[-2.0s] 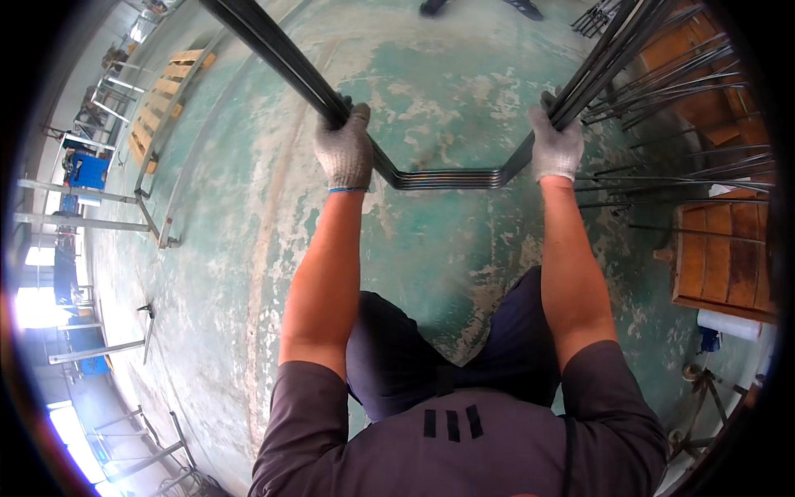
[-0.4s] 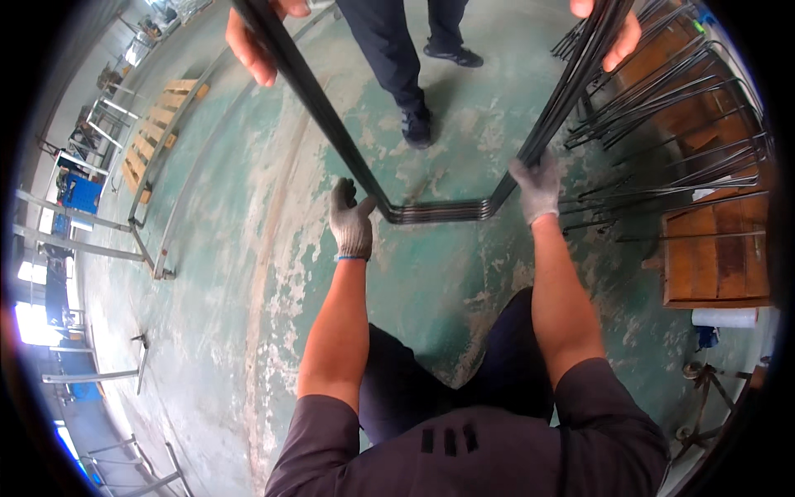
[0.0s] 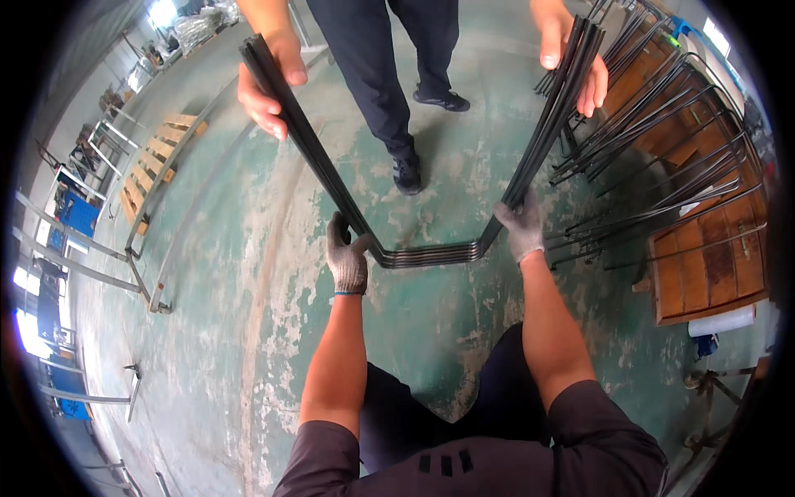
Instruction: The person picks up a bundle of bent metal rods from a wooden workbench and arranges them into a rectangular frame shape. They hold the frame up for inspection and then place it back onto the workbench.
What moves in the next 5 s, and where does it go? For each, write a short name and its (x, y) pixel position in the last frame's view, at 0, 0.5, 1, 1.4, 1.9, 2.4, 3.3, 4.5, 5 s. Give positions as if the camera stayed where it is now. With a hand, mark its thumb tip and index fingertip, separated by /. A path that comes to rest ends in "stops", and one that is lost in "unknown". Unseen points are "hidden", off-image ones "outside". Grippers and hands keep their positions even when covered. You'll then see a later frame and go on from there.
aligned stack of U-shaped black metal rods: (430, 256) (429, 255) (428, 260) (430, 257) (429, 259) outside stops
left hand: (366, 238)/(341, 212) (367, 236)/(342, 208) (370, 234)/(343, 208) (368, 238)/(342, 210) (368, 244)/(341, 216) (365, 252)/(341, 223) (362, 408)/(365, 390) (669, 85)/(651, 116) (691, 104)/(681, 130)
right hand: (495, 207)/(523, 179) (497, 209)/(522, 179) (497, 208)/(521, 178) (495, 210)/(521, 180) (492, 209)/(520, 180) (501, 202)/(530, 182) (503, 367)/(514, 340) (757, 200)/(755, 196) (736, 133)/(740, 142)

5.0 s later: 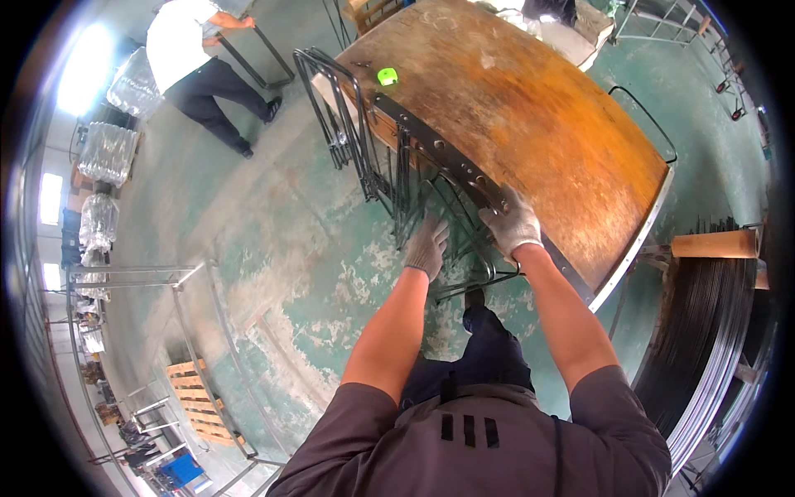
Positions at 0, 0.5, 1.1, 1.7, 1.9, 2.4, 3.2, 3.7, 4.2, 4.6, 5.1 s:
loose bundle of bent black metal rods: (470, 224) (459, 221) (431, 244) (368, 273) (349, 271) (291, 244) (317, 149) (351, 121) (350, 122) stops
left hand: (428, 214)/(437, 220) (443, 196)/(465, 190) (416, 230)/(433, 227) (351, 262)/(368, 261) (323, 263)/(340, 265) (260, 230)/(267, 229) (309, 151)/(315, 140) (337, 95)/(347, 95) (328, 105)/(334, 105) (329, 117)/(332, 118) (336, 118)/(340, 119)
right hand: (486, 214)/(505, 188) (475, 219)/(481, 194) (436, 269)/(446, 238) (366, 298)/(367, 270) (346, 306)/(347, 272) (303, 289)/(295, 251) (320, 146)/(324, 134) (371, 140)/(384, 119) (371, 147)/(387, 123) (371, 146)/(386, 122) (379, 145)/(391, 124)

